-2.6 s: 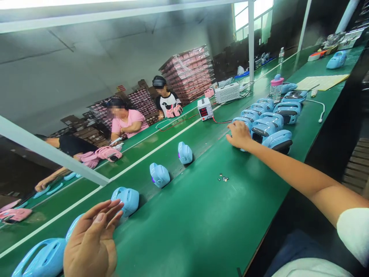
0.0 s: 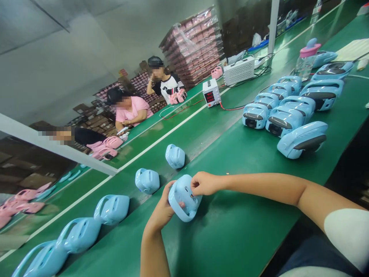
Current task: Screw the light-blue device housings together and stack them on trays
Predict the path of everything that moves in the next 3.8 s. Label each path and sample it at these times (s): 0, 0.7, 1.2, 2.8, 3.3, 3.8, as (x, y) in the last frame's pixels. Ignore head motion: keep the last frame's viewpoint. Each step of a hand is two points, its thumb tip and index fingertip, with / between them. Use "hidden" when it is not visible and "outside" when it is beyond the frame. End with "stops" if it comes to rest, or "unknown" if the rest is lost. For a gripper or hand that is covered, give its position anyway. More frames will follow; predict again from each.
light-blue speaker with handle: (184, 198) (185, 197) (185, 197) (179, 190) (177, 190) (175, 190)
left hand: (186, 202)/(177, 183) (185, 200)/(176, 182) (184, 200)/(177, 182) (175, 188)/(169, 180) unknown
right hand: (195, 194)/(197, 194) (192, 201)/(192, 180) (191, 200)/(192, 179) unknown

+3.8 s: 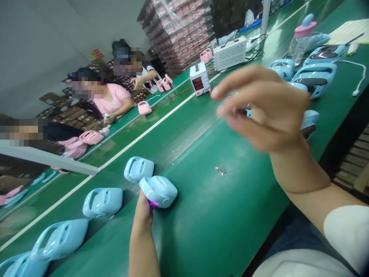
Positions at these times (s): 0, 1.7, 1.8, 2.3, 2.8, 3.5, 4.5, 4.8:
light-blue speaker with handle: (159, 192) (150, 197) stops
light-blue speaker with handle: hidden (192, 192) (191, 190) (188, 191) (184, 202) stops
left hand: (154, 184)/(154, 183) (190, 182)/(183, 175) (189, 184)/(181, 177) (184, 188)/(179, 178) (182, 204)/(172, 199) (183, 204)/(171, 201) (181, 205)/(171, 205) (181, 203)/(172, 204)
right hand: (218, 110)/(196, 115) (189, 194)/(193, 190) (199, 183)/(199, 182) (219, 171)/(214, 167) (193, 202)/(194, 188) (189, 204)/(189, 193) (192, 203)/(189, 186) (191, 202)/(190, 185)

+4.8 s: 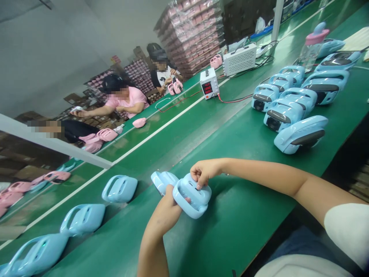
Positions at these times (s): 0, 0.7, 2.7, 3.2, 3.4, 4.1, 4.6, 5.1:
light-blue speaker with handle: (191, 196) (193, 192) (149, 200) stops
light-blue speaker with handle: (283, 115) (283, 115) (196, 183) (196, 182) (196, 182) (201, 191) (196, 197) (195, 196)
left hand: (188, 197)/(180, 197) (189, 195)/(182, 196) (147, 197)/(141, 197) (119, 195)/(111, 201) (183, 182)/(175, 172) (200, 197)/(192, 179) (195, 202)/(186, 184) (194, 199)/(185, 185)
right hand: (198, 196)/(197, 180) (200, 181)/(202, 173) (194, 176)/(188, 172) (230, 177)/(224, 174) (229, 176)/(225, 173) (208, 183)/(206, 180) (206, 193)/(204, 189) (206, 197)/(201, 179)

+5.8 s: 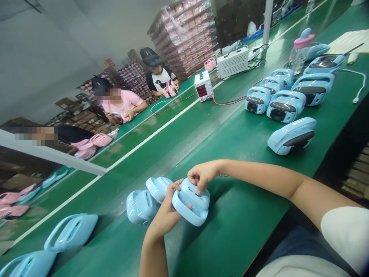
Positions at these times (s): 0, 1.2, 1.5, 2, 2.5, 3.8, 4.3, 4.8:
light-blue speaker with handle: (191, 202) (198, 203) (197, 201) (192, 194) (191, 192) (179, 173) stops
light-blue speaker with handle: (292, 136) (292, 136) (292, 136) (292, 136) (292, 136) (292, 136) (298, 130) (236, 183)
left hand: (190, 207)/(180, 191) (197, 208)/(190, 192) (196, 204)/(189, 187) (194, 197)/(185, 181) (190, 191)/(181, 179) (186, 190)/(184, 183) (292, 138)/(281, 131) (221, 168)/(227, 163)
right hand: (201, 201)/(195, 183) (201, 191)/(201, 183) (194, 185)/(195, 178) (209, 214)/(209, 205) (203, 209)/(208, 199) (226, 178)/(224, 177) unknown

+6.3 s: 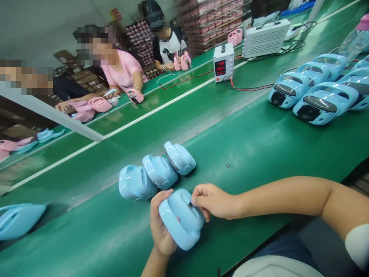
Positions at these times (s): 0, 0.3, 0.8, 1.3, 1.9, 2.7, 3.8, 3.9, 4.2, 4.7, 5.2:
light-blue speaker with handle: (182, 219) (182, 220) (182, 220) (183, 221) (184, 223) (184, 222) (180, 215) (181, 216) (181, 215) (180, 219) (195, 140)
left hand: (176, 216)/(168, 197) (177, 216)/(170, 197) (177, 216)/(169, 197) (179, 218)/(170, 198) (179, 220)/(172, 201) (178, 217)/(171, 200) (174, 209)/(168, 192) (174, 209)/(169, 192) (174, 209)/(169, 192) (170, 210)/(164, 190) (178, 196)/(172, 186)
right hand: (193, 203)/(194, 204) (193, 203)/(195, 203) (194, 203)/(196, 204) (189, 209)/(195, 206) (193, 215)/(193, 199) (188, 208)/(195, 203) (199, 232)/(181, 227) (200, 232)/(181, 226) (199, 233)/(182, 228) (186, 255)/(184, 234) (202, 156)/(202, 145)

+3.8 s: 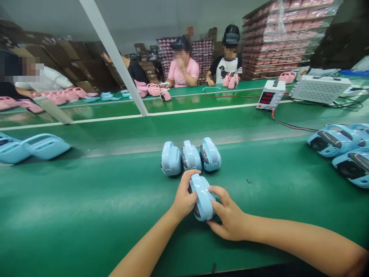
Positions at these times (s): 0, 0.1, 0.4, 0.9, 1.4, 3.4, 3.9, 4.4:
light-blue speaker with handle: (202, 197) (202, 198) (202, 198) (204, 198) (244, 142) (227, 150) stops
light-blue speaker with handle: (331, 142) (331, 142) (331, 142) (331, 142) (331, 142) hidden (101, 118) (177, 149)
right hand: (213, 219)/(204, 204) (214, 219)/(204, 204) (212, 220)/(203, 207) (210, 224)/(207, 210) (246, 156)/(247, 148) (251, 170)/(248, 168) (246, 177)/(243, 181) (235, 179)/(235, 175)

